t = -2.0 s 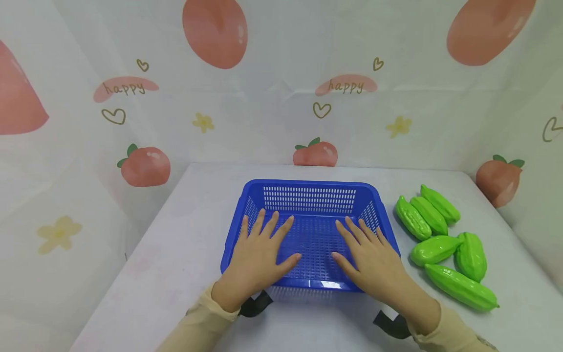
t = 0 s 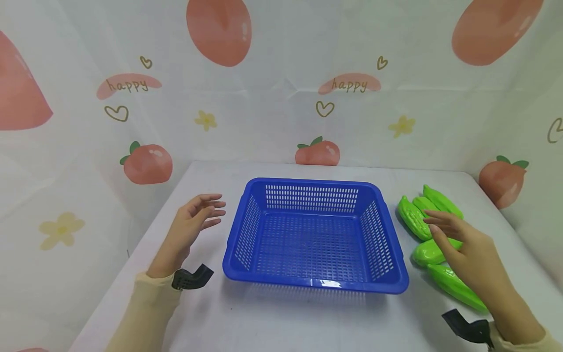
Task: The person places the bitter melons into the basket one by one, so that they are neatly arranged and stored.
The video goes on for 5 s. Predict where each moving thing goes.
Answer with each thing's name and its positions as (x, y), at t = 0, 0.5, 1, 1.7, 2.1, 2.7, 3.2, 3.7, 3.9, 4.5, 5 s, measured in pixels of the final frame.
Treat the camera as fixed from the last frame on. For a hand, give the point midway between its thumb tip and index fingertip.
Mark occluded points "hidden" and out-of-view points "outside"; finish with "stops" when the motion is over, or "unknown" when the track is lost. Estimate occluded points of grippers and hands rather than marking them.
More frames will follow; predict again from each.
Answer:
left hand: (214, 202) (217, 201) (224, 207) (231, 214) (234, 216) stops
right hand: (427, 224) (441, 228) (448, 244) (454, 258) (452, 263) (454, 263) (454, 267) (455, 271) (456, 273) (460, 281) (461, 287)

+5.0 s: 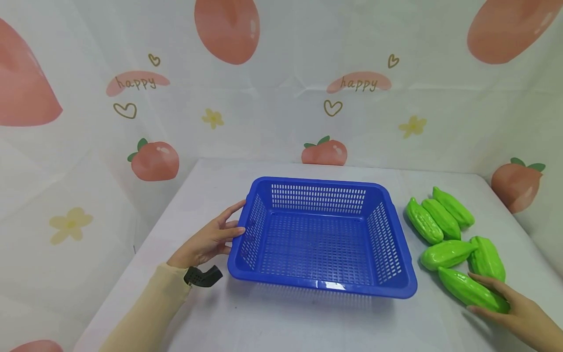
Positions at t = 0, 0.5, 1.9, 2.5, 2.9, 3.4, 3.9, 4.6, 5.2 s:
green bitter melon: (473, 291) (474, 293) (479, 268) (468, 229) (432, 212) (387, 208) (359, 205) (326, 198) (302, 214)
right hand: (471, 293) (472, 297) (485, 271) (473, 230) (437, 212) (397, 201) (361, 191) (333, 181) (302, 198)

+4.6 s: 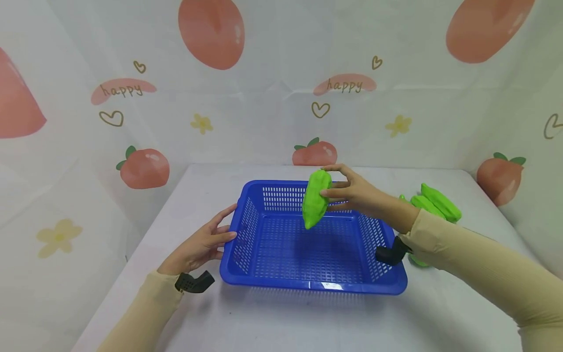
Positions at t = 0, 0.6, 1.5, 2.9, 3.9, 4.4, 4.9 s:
green bitter melon: (316, 198) (293, 216) (270, 230) (262, 229) stops
right hand: (322, 182) (293, 200) (269, 216) (262, 215) (262, 215) (263, 214) (273, 208)

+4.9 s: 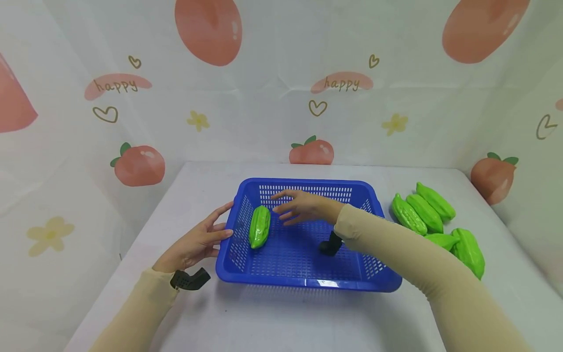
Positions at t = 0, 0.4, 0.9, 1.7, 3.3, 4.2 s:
right hand: (270, 206) (287, 190) (340, 174) (439, 180) (484, 225) (474, 232)

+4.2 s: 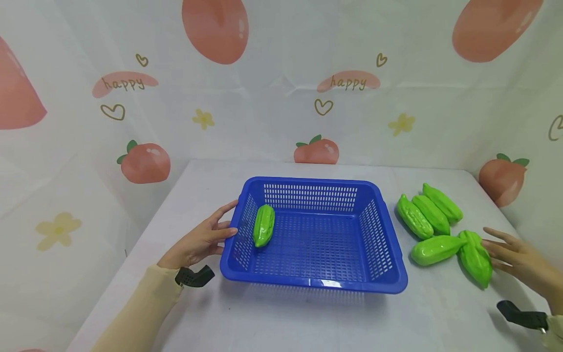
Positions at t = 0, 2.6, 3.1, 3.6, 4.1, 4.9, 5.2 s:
green bitter melon: (475, 259) (489, 226) (460, 193) (404, 179) (346, 185) (301, 209) (294, 215)
right hand: (482, 235) (495, 209) (473, 181) (411, 166) (347, 172) (298, 196) (290, 201)

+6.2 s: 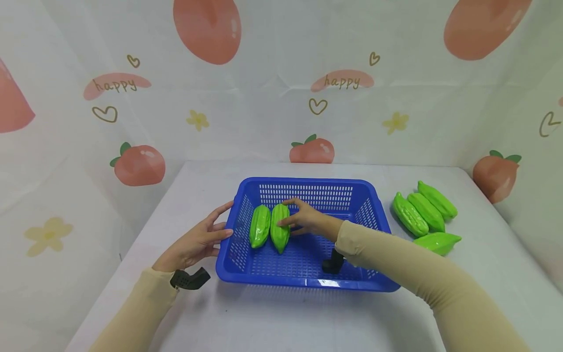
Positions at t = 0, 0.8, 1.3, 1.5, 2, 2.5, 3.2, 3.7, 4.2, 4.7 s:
right hand: (277, 214) (278, 214) (278, 213) (278, 214) (278, 215) (278, 215) (278, 214) (284, 203) (304, 170) (355, 156)

